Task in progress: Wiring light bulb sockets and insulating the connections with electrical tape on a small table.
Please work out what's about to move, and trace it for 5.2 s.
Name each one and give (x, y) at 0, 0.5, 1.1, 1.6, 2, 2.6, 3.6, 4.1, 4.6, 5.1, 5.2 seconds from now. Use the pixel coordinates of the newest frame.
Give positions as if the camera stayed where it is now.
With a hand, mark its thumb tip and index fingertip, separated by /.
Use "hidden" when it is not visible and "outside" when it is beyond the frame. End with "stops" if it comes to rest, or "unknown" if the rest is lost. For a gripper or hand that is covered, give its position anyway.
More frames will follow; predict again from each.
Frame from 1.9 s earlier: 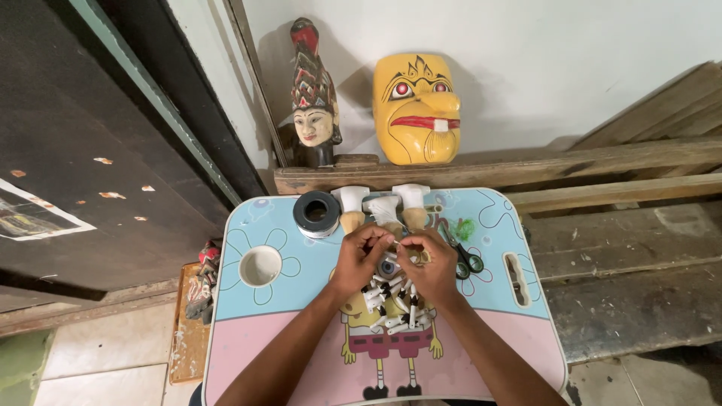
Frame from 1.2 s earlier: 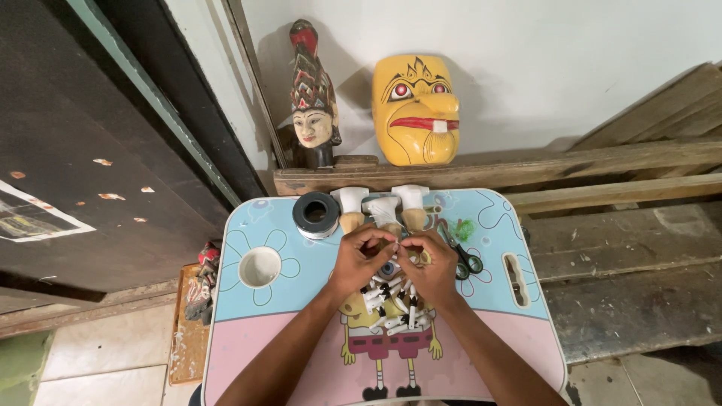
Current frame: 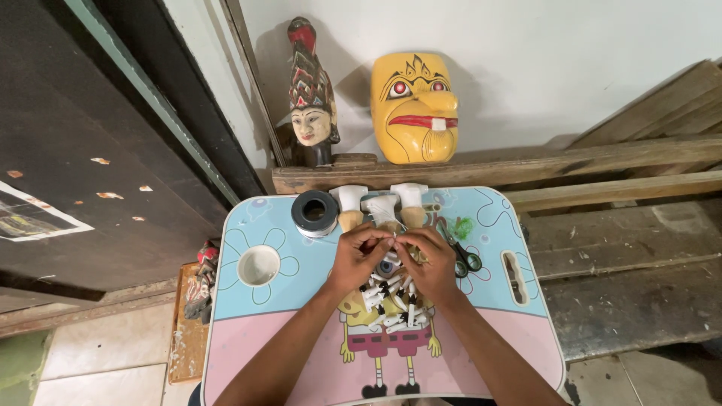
right hand: (398, 239)/(395, 238) (404, 243)/(403, 243) (400, 240)/(398, 240) (399, 240)/(399, 241) (397, 241)/(396, 237) (396, 244)/(398, 243) (392, 248)/(400, 231) (388, 251)/(400, 230) (398, 244)/(410, 225) (416, 236)/(425, 222) (421, 234)/(425, 222)

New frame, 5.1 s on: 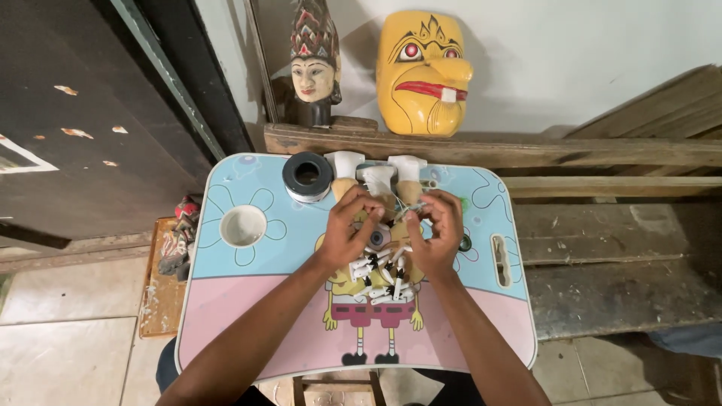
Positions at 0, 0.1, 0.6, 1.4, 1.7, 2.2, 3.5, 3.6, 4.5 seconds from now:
right hand: (412, 211)/(423, 197) (418, 209)/(423, 197) (409, 219)/(394, 215) (402, 212)/(399, 213) (387, 221)/(391, 204) (395, 216)/(393, 211) (404, 211)/(402, 206) (402, 211)/(400, 206) (395, 217)/(394, 212)

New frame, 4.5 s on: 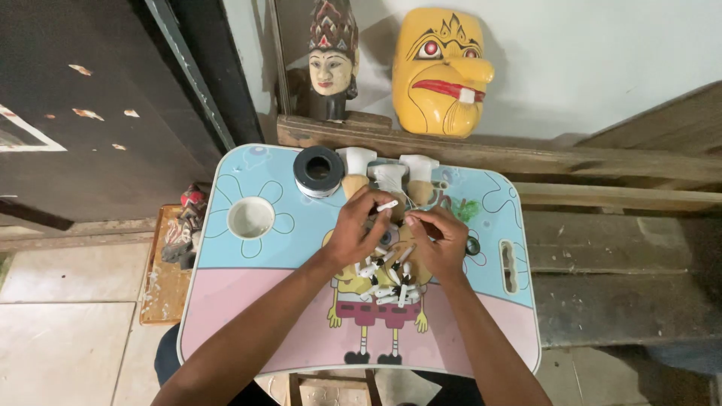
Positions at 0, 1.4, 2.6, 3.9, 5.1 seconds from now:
white puppet forearm with black cuff: (386, 206) (392, 208) (398, 212) (401, 210) (407, 212)
short white puppet upper-arm tube: hidden hidden (422, 259) (416, 246) (415, 240)
left hand: (390, 208)/(395, 201) (396, 212)/(408, 207) (401, 215)/(407, 215) (403, 214)/(410, 205) (407, 216)/(416, 207)

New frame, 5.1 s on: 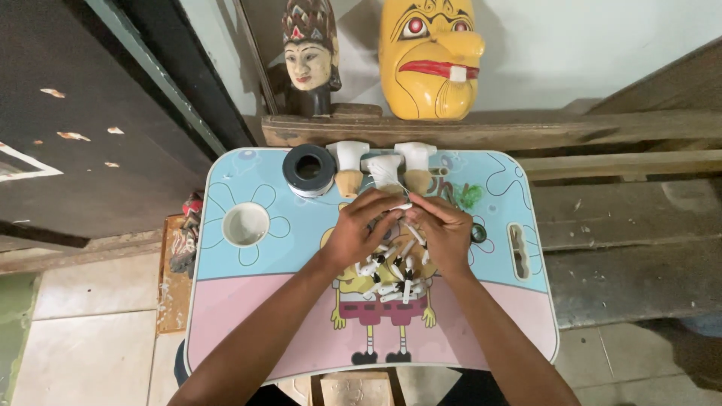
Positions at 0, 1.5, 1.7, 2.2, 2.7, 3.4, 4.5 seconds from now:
white puppet forearm with black cuff: (400, 206) (400, 209) (398, 213) (386, 213) (384, 203) (409, 191) (406, 186)
short white puppet upper-arm tube: (415, 233) (414, 227) (414, 229) (417, 231) (396, 241) hidden (393, 218)
left hand: (401, 211)/(410, 201) (404, 211)/(406, 206) (406, 216)/(407, 210) (402, 220)/(396, 210) (389, 200)/(395, 202) (400, 213)/(400, 193) (393, 205)/(396, 202)
right hand: (408, 211)/(413, 195) (410, 205)/(407, 200) (420, 200)/(416, 198) (442, 189)/(437, 189) (401, 211)/(398, 207) stops

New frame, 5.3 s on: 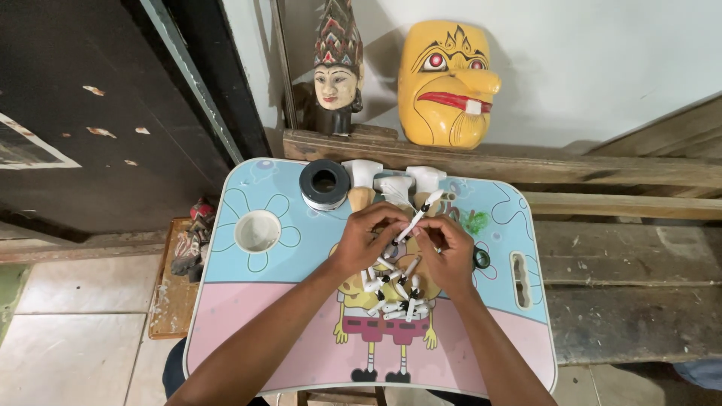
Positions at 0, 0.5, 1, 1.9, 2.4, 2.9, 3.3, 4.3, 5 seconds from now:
white puppet forearm with black cuff: (424, 209) (426, 208) (424, 210) (422, 210) (417, 211) (412, 209) (414, 214) (411, 206) (402, 207)
short white puppet upper-arm tube: (404, 233) (405, 232) (403, 234) (398, 255) (401, 246) hidden hidden hidden hidden
left hand: (405, 222)/(412, 217) (399, 220)/(403, 220) (405, 224)/(410, 221) (410, 238)/(409, 227) (411, 233)/(413, 227) (411, 237)/(407, 227) (407, 235)/(410, 225) (404, 228)/(414, 222) (406, 235)/(411, 228)

